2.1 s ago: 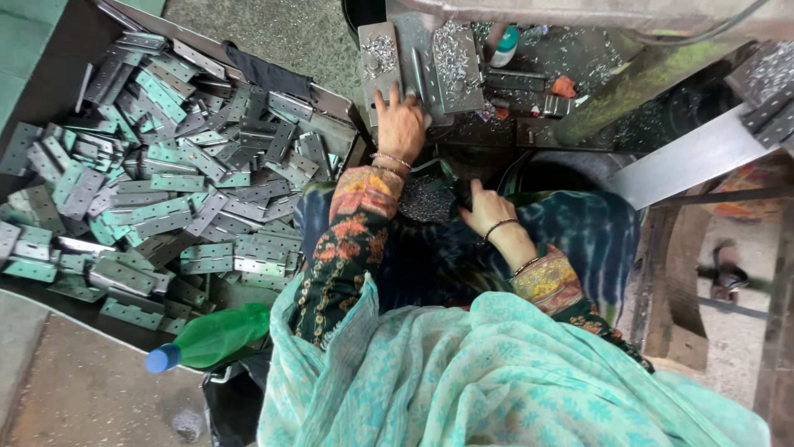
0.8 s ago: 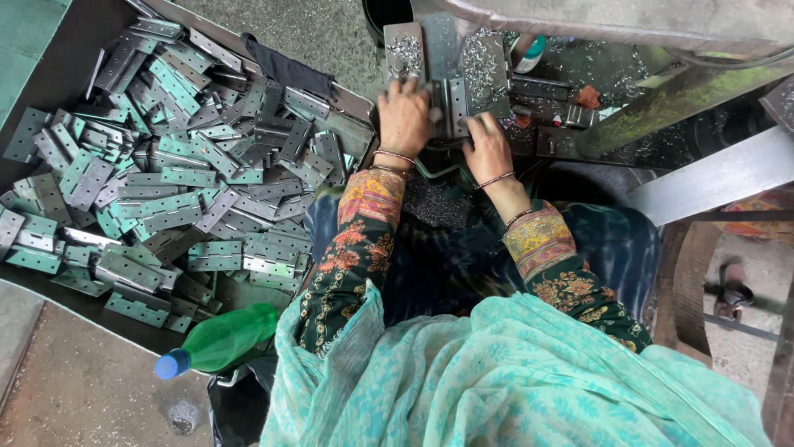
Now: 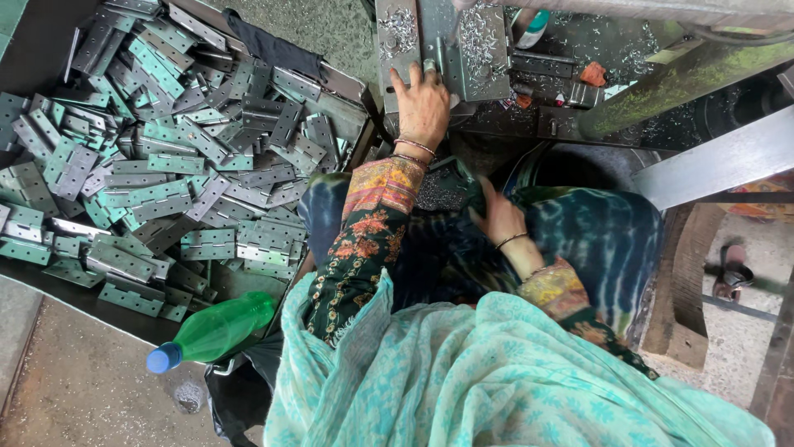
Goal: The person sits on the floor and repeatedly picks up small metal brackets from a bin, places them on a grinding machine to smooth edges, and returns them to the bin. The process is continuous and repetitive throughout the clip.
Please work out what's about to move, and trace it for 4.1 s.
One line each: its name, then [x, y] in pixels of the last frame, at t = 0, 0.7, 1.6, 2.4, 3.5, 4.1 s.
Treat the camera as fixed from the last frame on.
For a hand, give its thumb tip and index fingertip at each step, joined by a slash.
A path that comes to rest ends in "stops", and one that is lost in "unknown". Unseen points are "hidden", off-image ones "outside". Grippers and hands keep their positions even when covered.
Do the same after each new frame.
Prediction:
perforated steel hinge: [439, 66] [438, 47] [438, 48] [439, 46] [439, 41] [438, 38]
left hand: [447, 93]/[435, 94] [442, 81]/[435, 83] [438, 86]/[434, 87] [443, 84]/[434, 79] [441, 83]/[430, 75] [440, 91]/[429, 89]

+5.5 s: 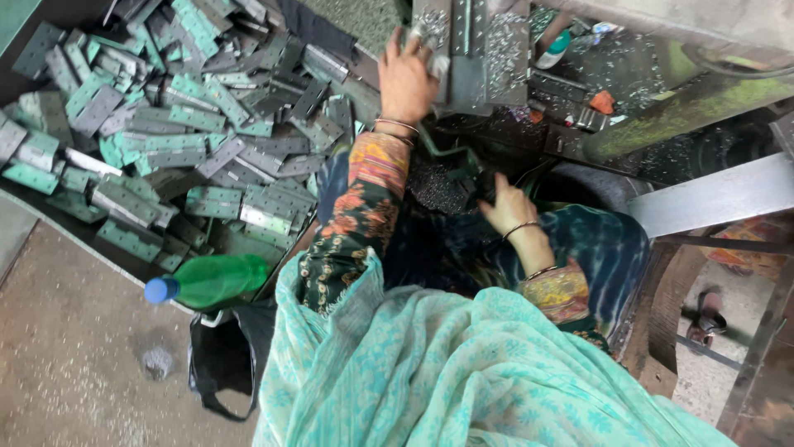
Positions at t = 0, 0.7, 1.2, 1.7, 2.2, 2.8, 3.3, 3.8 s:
bent metal lever with black grip: [475, 168] [462, 159] [459, 160] [468, 164] [473, 167] [468, 166] [465, 177] [467, 181]
perforated steel hinge: hidden [296, 157] [292, 129] [303, 89] [458, 77] [457, 70] [458, 54] [459, 39]
left hand: [434, 72]/[430, 43] [303, 169]/[292, 153] [298, 120]/[264, 116] [311, 117]/[303, 79] [481, 128]/[498, 103] [459, 103]/[463, 88] [463, 95]/[464, 78] [456, 78]/[452, 68]
right hand: [481, 204]/[499, 178] [470, 197]/[491, 167] [465, 197]/[484, 168] [468, 199]/[490, 170] [473, 201]/[495, 165] [470, 204]/[492, 169] [461, 212]/[481, 185] [463, 210]/[483, 183]

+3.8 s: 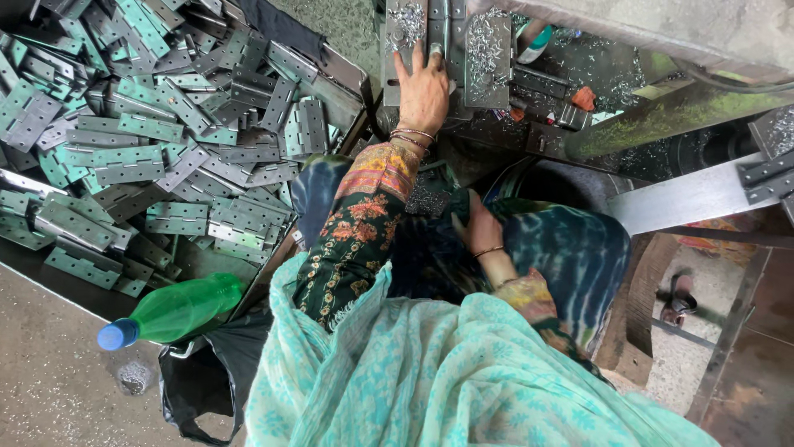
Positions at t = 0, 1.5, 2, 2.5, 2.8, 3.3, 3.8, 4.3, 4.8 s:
bent metal lever with black grip: [455, 186] [453, 185] [453, 172] [460, 170] [461, 169] [457, 163] [457, 163] [457, 178] [457, 169]
perforated steel hinge: [445, 40] [445, 27] [440, 26] [444, 84] [450, 89] [474, 88] [447, 82] [443, 62] [442, 52]
left hand: [443, 80]/[438, 70] [443, 72]/[437, 55] [437, 76]/[432, 57] [437, 114]/[433, 102] [433, 104]/[438, 86] [430, 82]/[422, 61] [457, 120]/[439, 98] [443, 93]/[434, 80] [441, 86]/[435, 75]
right hand: [451, 214]/[471, 187] [451, 214]/[470, 189] [456, 209]/[476, 184] [461, 203]/[482, 175] [465, 181]/[484, 156] [491, 105]/[499, 93] [465, 156]/[471, 123] [455, 212]/[474, 179] [461, 210]/[479, 176]

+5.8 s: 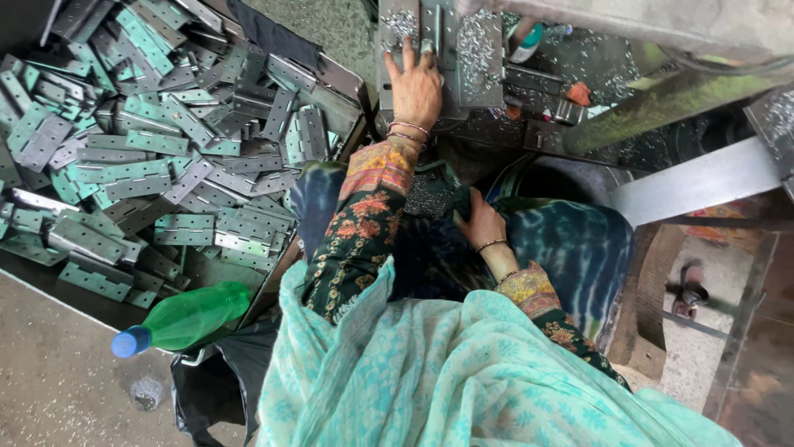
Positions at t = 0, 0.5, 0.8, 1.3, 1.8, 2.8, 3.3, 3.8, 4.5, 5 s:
bent metal lever with black grip: [455, 184] [453, 184] [453, 183] [452, 185] [458, 188] [443, 173] [435, 175] stops
perforated steel hinge: [438, 37] [435, 41] [435, 40] [438, 39] [435, 34] [416, 40] [416, 40] [416, 40] [416, 40] hidden
perforated steel hinge: hidden hidden hidden hidden hidden hidden [290, 132] [283, 129] [414, 90] [410, 72]
left hand: [432, 83]/[428, 75] [438, 91]/[429, 80] [434, 91]/[430, 83] [441, 96]/[434, 89] [443, 88]/[435, 84] [306, 109]/[295, 95] [304, 154]/[290, 138] [297, 139]/[279, 114] [405, 130]/[412, 107] [413, 102]/[412, 95]
right hand: [454, 215]/[472, 189] [454, 216]/[473, 186] [455, 214]/[473, 185] [451, 213]/[469, 187] [460, 218]/[478, 188] [449, 214]/[469, 191] [441, 213]/[459, 185] [438, 214]/[457, 184] stops

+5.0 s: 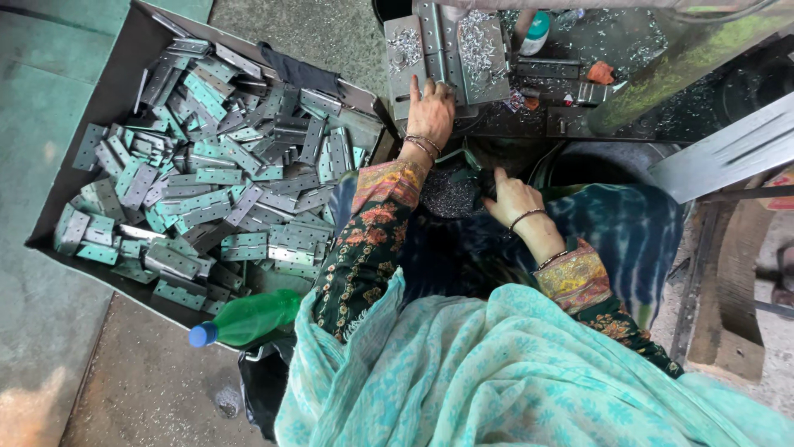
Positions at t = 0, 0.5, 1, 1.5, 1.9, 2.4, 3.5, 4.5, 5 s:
bent metal lever with black grip: [475, 165] [484, 173] [487, 180] [480, 169] [483, 174] [485, 181] [482, 170] [477, 167] [476, 165]
perforated steel hinge: [443, 75] [452, 63] [456, 62] [449, 56] [449, 52] [452, 53] [450, 45] [448, 84] [445, 88]
left hand: [449, 101]/[447, 95] [458, 102]/[461, 82] [459, 108]/[462, 90] [443, 96]/[444, 79] [452, 89]/[445, 80] [452, 97]/[449, 88] [450, 89]/[446, 73] [450, 115]/[442, 120] [444, 114]/[446, 98]

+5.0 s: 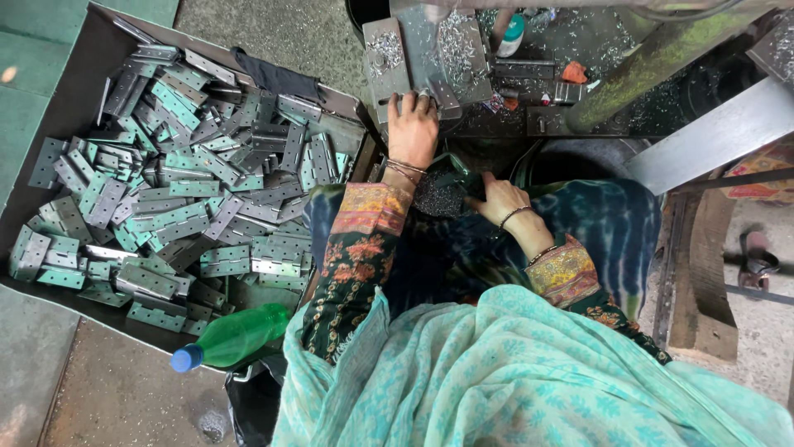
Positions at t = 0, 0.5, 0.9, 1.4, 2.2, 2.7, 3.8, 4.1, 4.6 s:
bent metal lever with black grip: [463, 170] [464, 164] [464, 164] [467, 182] [469, 191] [464, 183] [465, 191] [466, 176] [455, 172]
perforated steel hinge: [429, 96] [469, 89] [437, 97] [428, 81] [429, 71] [425, 63] [417, 48] [419, 56] [419, 56]
left hand: [429, 121]/[430, 105] [432, 93]/[433, 77] [447, 125]/[432, 98] [434, 110]/[431, 108] [429, 105]/[425, 81] [424, 93]/[420, 79] [432, 91]/[421, 75] [384, 104]/[375, 87] [334, 180]/[314, 165]
right hand: [468, 200]/[486, 177] [489, 111]/[499, 93] [463, 140]/[456, 104] [471, 214]/[485, 182] [469, 216]/[485, 189] [476, 216]/[490, 187] [467, 214]/[483, 191] [476, 211]/[490, 183] [468, 205]/[484, 182]

